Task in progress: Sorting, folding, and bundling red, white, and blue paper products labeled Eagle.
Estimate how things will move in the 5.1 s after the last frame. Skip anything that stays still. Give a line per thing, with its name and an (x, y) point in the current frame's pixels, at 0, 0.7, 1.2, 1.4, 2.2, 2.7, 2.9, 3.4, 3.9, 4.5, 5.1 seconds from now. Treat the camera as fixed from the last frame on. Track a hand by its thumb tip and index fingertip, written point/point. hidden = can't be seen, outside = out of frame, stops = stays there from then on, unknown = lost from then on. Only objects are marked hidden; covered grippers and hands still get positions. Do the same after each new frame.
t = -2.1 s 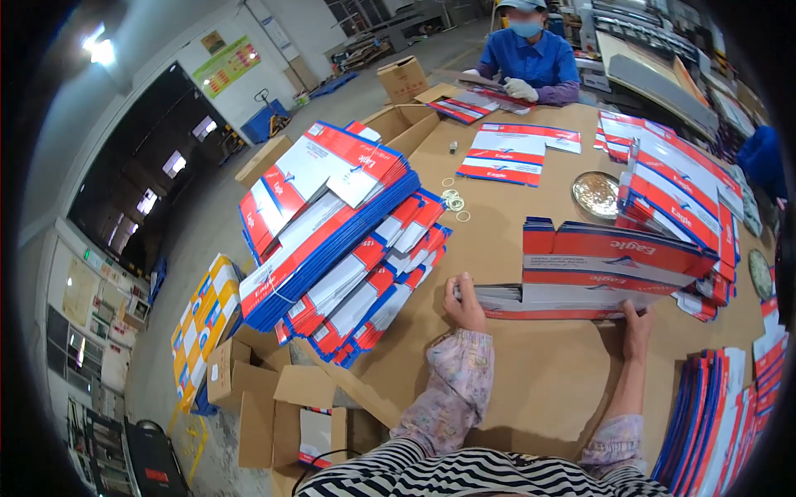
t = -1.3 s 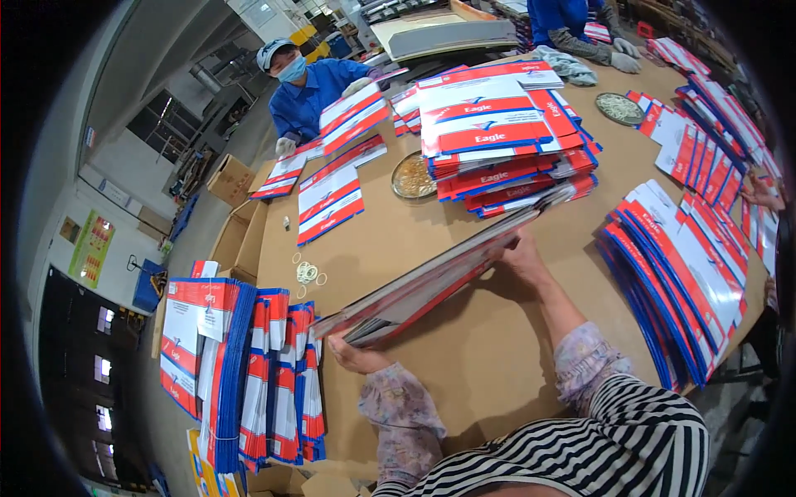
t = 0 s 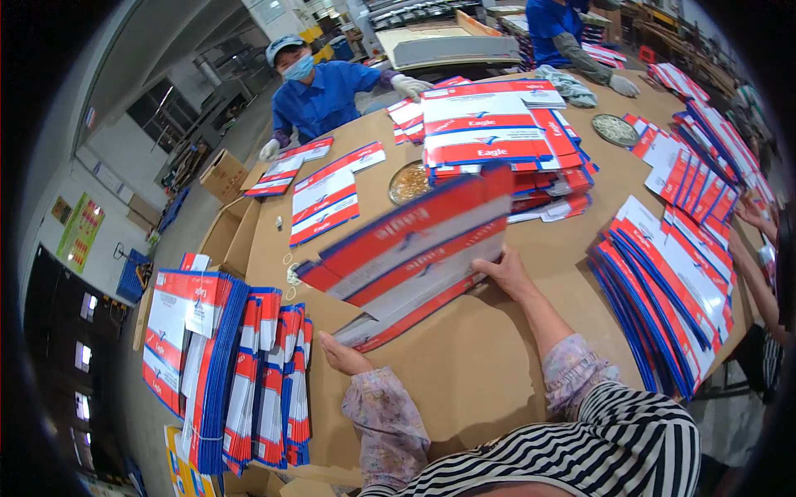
stack of flat red, white and blue Eagle cartons: (417, 258) (401, 241) (429, 271) (455, 303) (541, 64) (513, 115) (510, 114) (536, 135) stops
bundle of folded red, white and blue Eagle cartons: (672, 273) (672, 273) (672, 273) (672, 273) (672, 273) (672, 273) (672, 273) (672, 273) (672, 273) (672, 273) (642, 292)
left hand: (319, 337)/(321, 329) (313, 328)/(313, 324) (318, 325)/(316, 321) (330, 318)/(336, 321) (327, 321)/(335, 315) (338, 318)/(342, 313) (339, 317)/(343, 312) (338, 316)/(343, 313) (358, 312)/(360, 308) (536, 370)/(542, 355) (645, 307)/(638, 313)
right hand: (473, 265)/(476, 249) (471, 265)/(471, 249) (486, 335)/(474, 302) (488, 373)/(481, 339) (555, 113)/(545, 110) (492, 142)/(492, 144) (493, 143)/(491, 146) (505, 166)/(499, 175) (662, 260)/(675, 250) (640, 226)/(645, 214) (624, 229)/(644, 227)

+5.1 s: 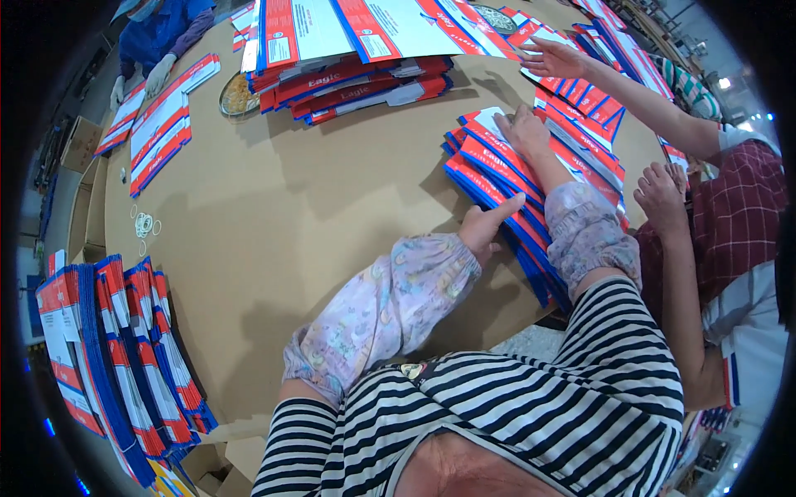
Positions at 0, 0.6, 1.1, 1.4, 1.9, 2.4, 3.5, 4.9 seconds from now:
bundle of folded red, white and blue Eagle cartons: (516, 180) (517, 183) (511, 206) (402, 262) (280, 300) (287, 297) (286, 308) (283, 308)
loose pile of flat red, white and blue Eagle cartons: (504, 211) (509, 217) (497, 235) (383, 279) (294, 311) (321, 303) (304, 307) (304, 307)
left hand: (522, 197)/(515, 202) (523, 188)/(510, 188) (482, 198)/(462, 190) (321, 209)/(324, 205) (216, 258)/(214, 249) (311, 251)/(250, 242) (286, 252)/(253, 241) (282, 256)/(247, 241)
right hand: (496, 116)/(522, 115) (500, 121)/(514, 127) (480, 128)/(493, 136) (367, 150)/(392, 146) (272, 200)/(291, 188) (297, 210)/(316, 188) (283, 202)/(301, 175) (280, 204)/(290, 185)

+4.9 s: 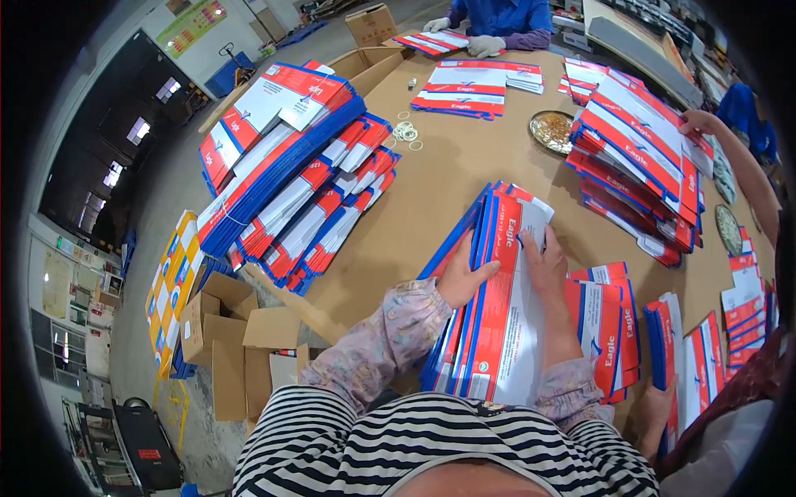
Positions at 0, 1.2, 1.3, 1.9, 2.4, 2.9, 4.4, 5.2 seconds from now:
bundle of folded red, white and blue Eagle cartons: (500, 298) (505, 294) (502, 292) (505, 290) (507, 293) (520, 287) (547, 215) (539, 209)
left hand: (497, 265)/(481, 229) (506, 268)/(485, 233) (505, 268)/(485, 234) (500, 272)/(485, 233) (500, 271)/(487, 234) (496, 279)/(477, 220) (495, 295)/(472, 240) (491, 286)/(474, 244)
right hand: (527, 234)/(539, 229) (529, 234)/(545, 228) (528, 235)/(545, 229) (526, 237)/(543, 233) (526, 237)/(540, 235) (538, 269)/(563, 238) (641, 226)/(646, 216) (550, 267)/(584, 198)

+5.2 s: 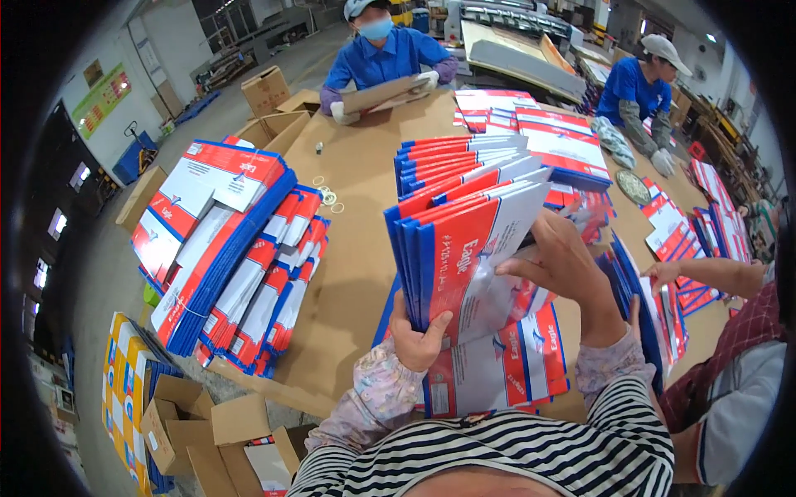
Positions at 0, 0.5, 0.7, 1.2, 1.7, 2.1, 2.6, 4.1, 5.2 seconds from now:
bundle of folded red, white and blue Eagle cartons: (473, 236) (503, 230) (504, 232) (496, 207) (505, 221) (503, 219) (500, 222) (509, 240) (496, 222)
left hand: (449, 313)/(421, 282) (491, 317)/(426, 234) (485, 302)/(451, 252) (482, 277)/(451, 242) (481, 289)/(454, 257) (479, 289)/(452, 257) (479, 293)/(453, 256) (467, 289)/(452, 257) (470, 295)/(450, 259)
right hand: (498, 278)/(509, 216) (497, 289)/(506, 235) (503, 277)/(525, 229) (501, 246)/(522, 219) (536, 231)/(527, 216) (537, 231)/(526, 215) (537, 231)/(529, 210) (528, 238)/(526, 216) (524, 230)/(535, 209)

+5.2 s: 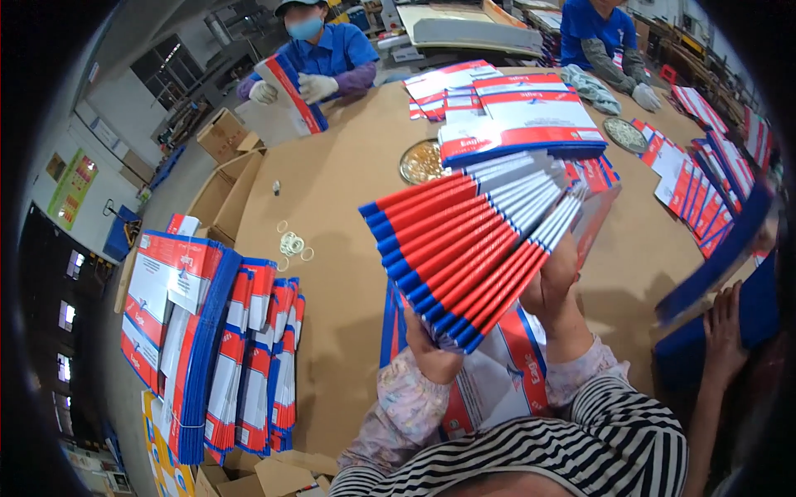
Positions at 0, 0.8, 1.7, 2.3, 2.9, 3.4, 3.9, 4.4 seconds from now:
bundle of folded red, white and blue Eagle cartons: (479, 242) (475, 241) (480, 239) (476, 238) (470, 242) (467, 241) (467, 254) (475, 357)
left hand: (471, 325)/(438, 290) (472, 311)/(435, 286) (475, 312)/(439, 287) (478, 310)/(441, 285) (480, 313)/(442, 289) (479, 312)/(439, 288) (484, 314)/(443, 292) (455, 371)/(437, 347)
right hand: (514, 263)/(523, 224) (474, 370)/(526, 317) (475, 341)/(513, 272) (469, 330)/(522, 283) (456, 317)/(469, 243) (461, 298)/(485, 264) (428, 297)/(451, 237) (387, 223)/(405, 224)

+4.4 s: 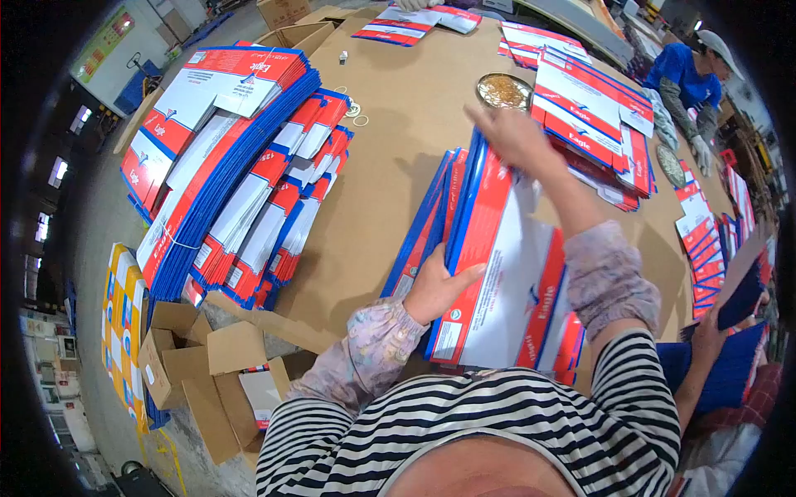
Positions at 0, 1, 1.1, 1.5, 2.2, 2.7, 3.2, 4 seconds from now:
bundle of folded red, white and blue Eagle cartons: (504, 267) (445, 258) (445, 257) (454, 263) (466, 253) (522, 308) (568, 367) (539, 354)
white rubber band: hidden (355, 124) (355, 124) (386, 112) (464, 412) (591, 290) (606, 261) (507, 345)
left hand: (485, 271)/(468, 246) (410, 219)/(415, 215) (409, 220)/(414, 216) (408, 219)/(415, 215) (405, 215)/(388, 171) (504, 317)/(484, 238) (581, 373)/(611, 378) (516, 334)/(520, 299)
right hand: (474, 116)/(484, 127) (361, 132)/(362, 127) (359, 130)/(361, 126) (384, 116)/(382, 124) (477, 419)/(446, 421) (533, 344)/(605, 215) (571, 302)/(591, 285) (520, 321)/(557, 259)

